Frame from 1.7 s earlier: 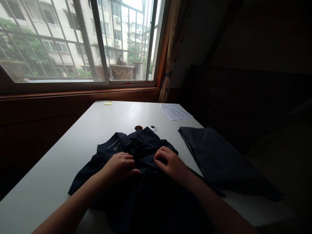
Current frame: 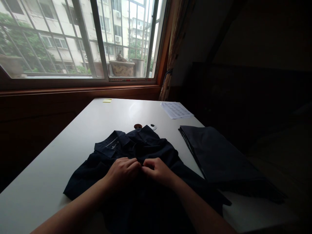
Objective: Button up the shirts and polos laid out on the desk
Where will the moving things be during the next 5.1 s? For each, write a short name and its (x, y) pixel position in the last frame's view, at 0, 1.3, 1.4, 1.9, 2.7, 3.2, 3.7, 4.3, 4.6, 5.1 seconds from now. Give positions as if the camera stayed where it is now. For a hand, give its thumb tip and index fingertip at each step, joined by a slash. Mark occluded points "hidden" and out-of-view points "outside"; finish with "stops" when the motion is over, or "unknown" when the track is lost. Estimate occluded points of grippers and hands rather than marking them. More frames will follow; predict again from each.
left hand: (138, 169)/(138, 169) (139, 168)/(138, 168) (139, 167)/(138, 168) (138, 166)/(139, 167) (140, 165)/(141, 165) (140, 163)/(141, 165) (139, 164)/(139, 163) (139, 165)/(138, 158) (140, 168)/(139, 155) (139, 165)/(138, 155)
right hand: (142, 169)/(145, 174) (146, 167)/(145, 168) (146, 167)/(144, 168) (144, 165)/(142, 165) (144, 162)/(143, 164) (143, 162)/(144, 163) (142, 164)/(144, 165) (142, 164)/(144, 165) (142, 163)/(144, 165) (144, 161)/(146, 163)

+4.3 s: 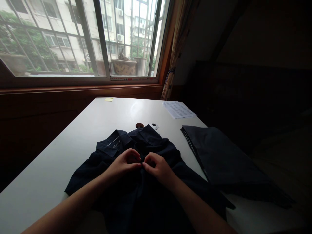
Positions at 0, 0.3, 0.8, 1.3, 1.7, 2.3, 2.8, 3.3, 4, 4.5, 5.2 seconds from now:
left hand: (141, 165)/(139, 157) (141, 168)/(140, 155) (141, 166)/(140, 155) (139, 162)/(139, 157) (139, 164)/(139, 156) (138, 164)/(141, 158) (138, 161)/(144, 160) (139, 162)/(143, 161) (126, 152)/(129, 150) (120, 152)/(122, 153) (146, 177)/(151, 170)
right hand: (144, 164)/(146, 166) (144, 163)/(146, 165) (146, 161)/(148, 163) (147, 162)/(149, 164) (144, 162)/(145, 163) (148, 158)/(151, 161) (157, 149)/(159, 154) (159, 147)/(160, 152) (150, 175)/(150, 156) (169, 161)/(167, 162) (166, 164)/(166, 169)

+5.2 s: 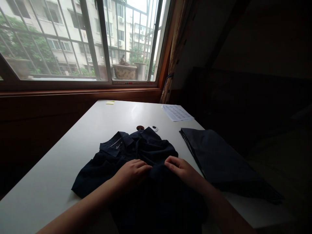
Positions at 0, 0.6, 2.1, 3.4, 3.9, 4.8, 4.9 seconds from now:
left hand: (148, 175)/(153, 169) (147, 170)/(144, 172) (145, 163)/(146, 166) (145, 169)/(148, 167) (146, 170)/(149, 164) (146, 168)/(146, 162) (146, 168)/(146, 164)
right hand: (166, 163)/(167, 168) (166, 174)/(161, 171) (154, 170)/(152, 169) (156, 171)/(151, 170) (156, 171)/(151, 170) (157, 173)/(150, 173) (158, 173)/(150, 174)

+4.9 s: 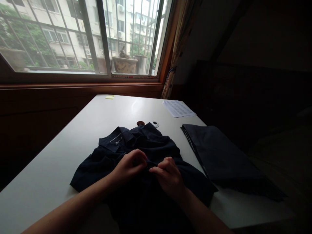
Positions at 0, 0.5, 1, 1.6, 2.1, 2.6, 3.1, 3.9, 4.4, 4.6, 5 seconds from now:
left hand: (147, 164)/(147, 161) (145, 162)/(145, 161) (141, 154)/(140, 153) (132, 145)/(129, 143) (132, 146)/(132, 144) (138, 155)/(140, 149) (139, 154)/(140, 150) (140, 154)/(145, 149) (158, 156)/(162, 154) (162, 156)/(164, 155) (161, 155)/(161, 156)
right hand: (158, 170)/(150, 170) (158, 172)/(152, 172) (159, 173)/(153, 165) (175, 174)/(170, 163) (197, 150)/(193, 150) (183, 161)/(176, 152) (172, 162)/(166, 157) (178, 142)/(176, 147) (181, 138)/(180, 145) (181, 137)/(180, 144) (173, 146)/(172, 144)

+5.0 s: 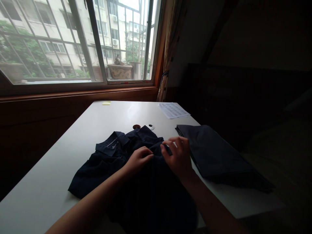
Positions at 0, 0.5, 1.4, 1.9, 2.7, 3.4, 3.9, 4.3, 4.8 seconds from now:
left hand: (154, 155)/(154, 156) (152, 155)/(151, 157) (152, 158)/(151, 160) (152, 159)/(151, 160) (153, 159)/(152, 160) (153, 159)/(152, 160) (153, 159)/(152, 161) (153, 161)/(153, 163) (153, 156)/(152, 158)
right hand: (163, 147)/(162, 144) (156, 159)/(155, 160) (157, 163)/(153, 163) (158, 161)/(155, 161) (156, 162)/(155, 162) (157, 162)/(155, 162) (159, 163)/(154, 164) (160, 164)/(154, 166) (160, 166)/(158, 164)

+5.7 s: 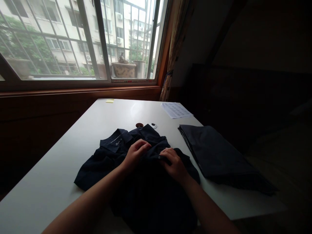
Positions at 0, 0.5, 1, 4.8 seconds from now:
navy collared button-up shirt: (143, 174) (143, 171) (142, 164) hidden
left hand: (148, 144)/(150, 147) (114, 139)/(111, 133) (101, 133)/(97, 126) unknown
right hand: (160, 160)/(159, 156) (176, 153)/(171, 151) (202, 138)/(199, 134) (205, 149)/(202, 148)

